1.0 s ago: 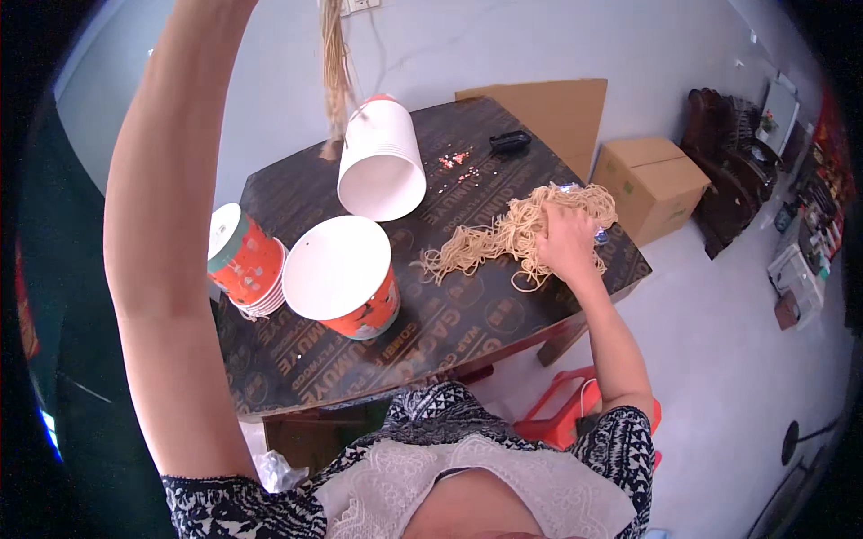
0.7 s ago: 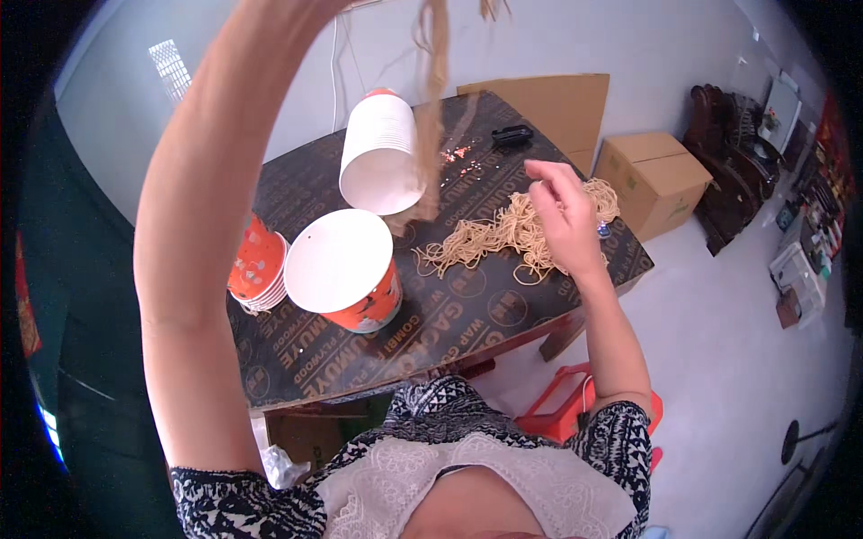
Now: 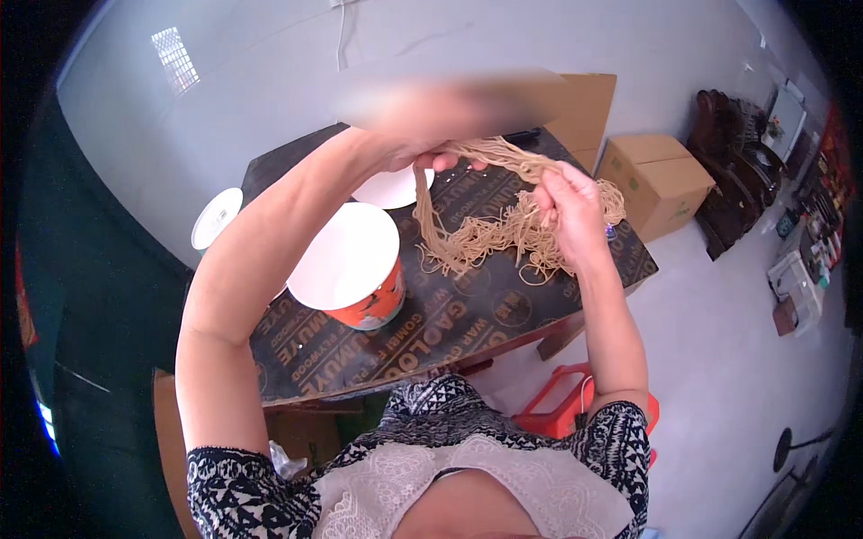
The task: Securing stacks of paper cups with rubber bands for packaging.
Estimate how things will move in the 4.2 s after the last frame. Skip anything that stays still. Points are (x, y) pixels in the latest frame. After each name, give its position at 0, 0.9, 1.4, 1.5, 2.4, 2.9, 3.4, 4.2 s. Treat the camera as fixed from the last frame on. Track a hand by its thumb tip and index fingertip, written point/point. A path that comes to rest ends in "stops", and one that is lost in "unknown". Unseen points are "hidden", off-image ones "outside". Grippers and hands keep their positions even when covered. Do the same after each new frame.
small bundle of tan strings: (465, 150) (470, 255) stops
single tan string: hidden hidden hidden hidden (470, 276) (446, 301) (368, 433) (405, 348)
left hand: (493, 119)/(486, 134) (434, 309)/(448, 269) (428, 345)/(427, 341) (423, 325)/(425, 322) (458, 282)/(450, 284) (424, 350)/(425, 345) (357, 426)/(364, 424) (349, 368)/(352, 376)
right hand: (546, 170)/(530, 177) (518, 179)/(519, 162) (483, 289)/(476, 285) (482, 300)/(465, 293) (479, 287)/(477, 265) (475, 258)/(472, 230) (464, 262)/(462, 241) (476, 321)/(466, 334)

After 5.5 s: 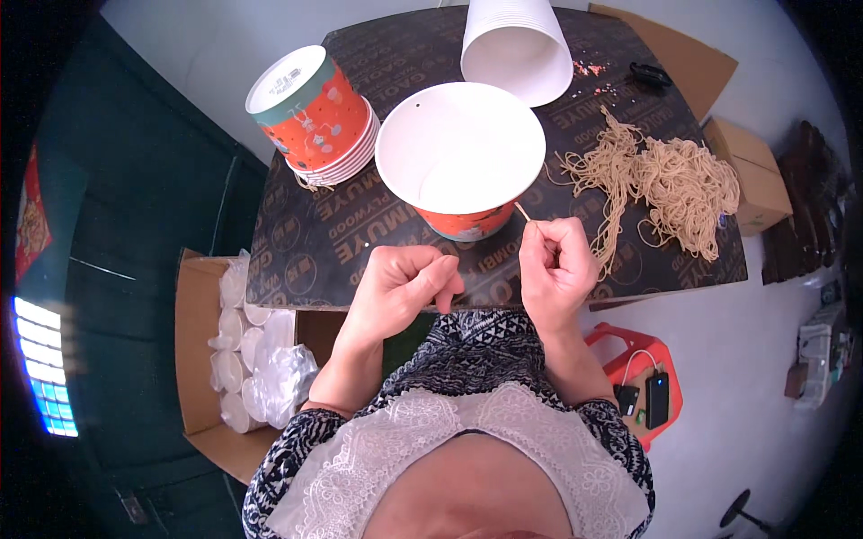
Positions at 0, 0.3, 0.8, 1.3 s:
single tan string: (526, 217) (520, 212) (512, 207) (511, 205)
left hand: (452, 257)/(456, 289) (448, 262)/(452, 295) (480, 189)/(508, 168) (495, 191)/(492, 199)
right hand: (527, 224)/(536, 238) (520, 217)/(527, 226) (515, 203)/(520, 212) (516, 211)/(523, 212)

